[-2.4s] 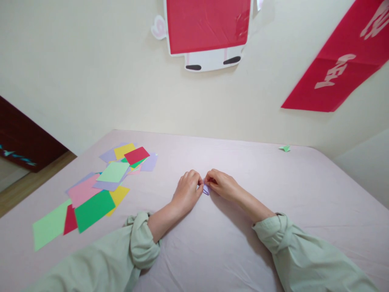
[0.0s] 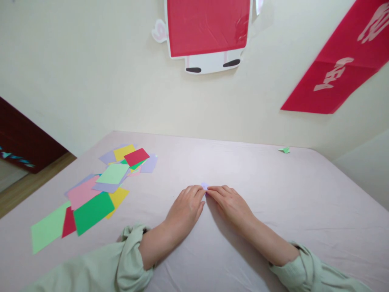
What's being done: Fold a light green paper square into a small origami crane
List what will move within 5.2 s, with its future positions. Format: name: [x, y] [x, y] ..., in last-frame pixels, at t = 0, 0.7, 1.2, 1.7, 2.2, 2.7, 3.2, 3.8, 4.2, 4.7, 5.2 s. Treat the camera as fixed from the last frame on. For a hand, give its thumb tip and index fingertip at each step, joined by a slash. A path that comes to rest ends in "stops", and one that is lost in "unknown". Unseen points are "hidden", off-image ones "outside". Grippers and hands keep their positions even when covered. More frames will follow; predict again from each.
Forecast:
left hand: [202, 201]/[208, 194] [201, 191]/[205, 189] [203, 189]/[203, 191] [202, 189]/[203, 191] [202, 189]/[203, 191] [202, 189]/[203, 191] [201, 188]/[202, 190] [202, 184]/[202, 187] stops
right hand: [216, 199]/[205, 193] [211, 186]/[207, 187] [210, 188]/[206, 189] [211, 194]/[208, 190] [215, 195]/[207, 190] [210, 195]/[207, 191] [208, 194]/[207, 189] [208, 184]/[209, 184] [206, 185]/[209, 187] stops

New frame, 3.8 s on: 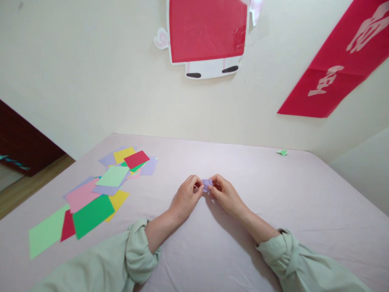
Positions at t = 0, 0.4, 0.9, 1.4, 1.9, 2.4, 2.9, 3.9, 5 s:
left hand: [202, 186]/[202, 189] [202, 187]/[201, 190] [201, 187]/[199, 189] [201, 186]/[200, 187] [205, 184]/[204, 186] [206, 184]/[202, 189] [206, 183]/[201, 189] [204, 178]/[204, 188] [204, 181]/[199, 186]

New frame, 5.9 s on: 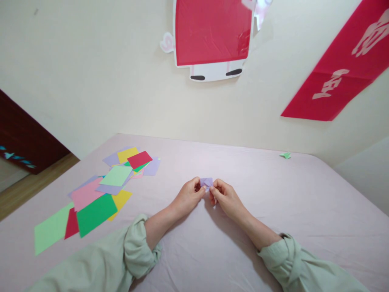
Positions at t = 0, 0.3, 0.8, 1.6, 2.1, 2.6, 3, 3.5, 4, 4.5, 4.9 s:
small folded lavender paper: [206, 183] [207, 183] [207, 188] [203, 181] [204, 184] [214, 184] [209, 192] [211, 192] [211, 193] [208, 194] [208, 191]
left hand: [206, 187]/[202, 191] [201, 183]/[200, 185] [207, 186]/[204, 190] [203, 179]/[200, 183] [204, 180]/[201, 184] [200, 181]/[200, 178] [201, 194]/[210, 194] [207, 200]/[209, 198] [209, 200]/[209, 196] [201, 197]/[208, 197] [206, 197]/[206, 198]
right hand: [209, 187]/[213, 193] [210, 186]/[214, 192] [209, 187]/[212, 192] [210, 185]/[211, 190] [210, 185]/[211, 191] [220, 189]/[217, 190] [225, 188]/[217, 187] [225, 192]/[218, 191] [222, 192]/[212, 189] [218, 194]/[212, 196] [214, 191]/[213, 194]

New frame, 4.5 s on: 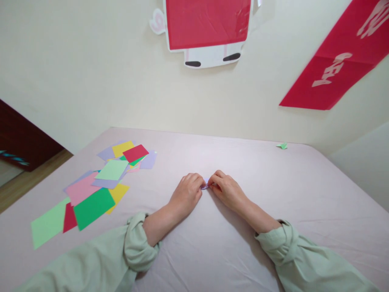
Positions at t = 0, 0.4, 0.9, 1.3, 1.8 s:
left hand: [199, 189]/[205, 189] [203, 189]/[203, 190] [202, 189]/[205, 189] [201, 195]/[207, 191] [202, 201]/[208, 191]

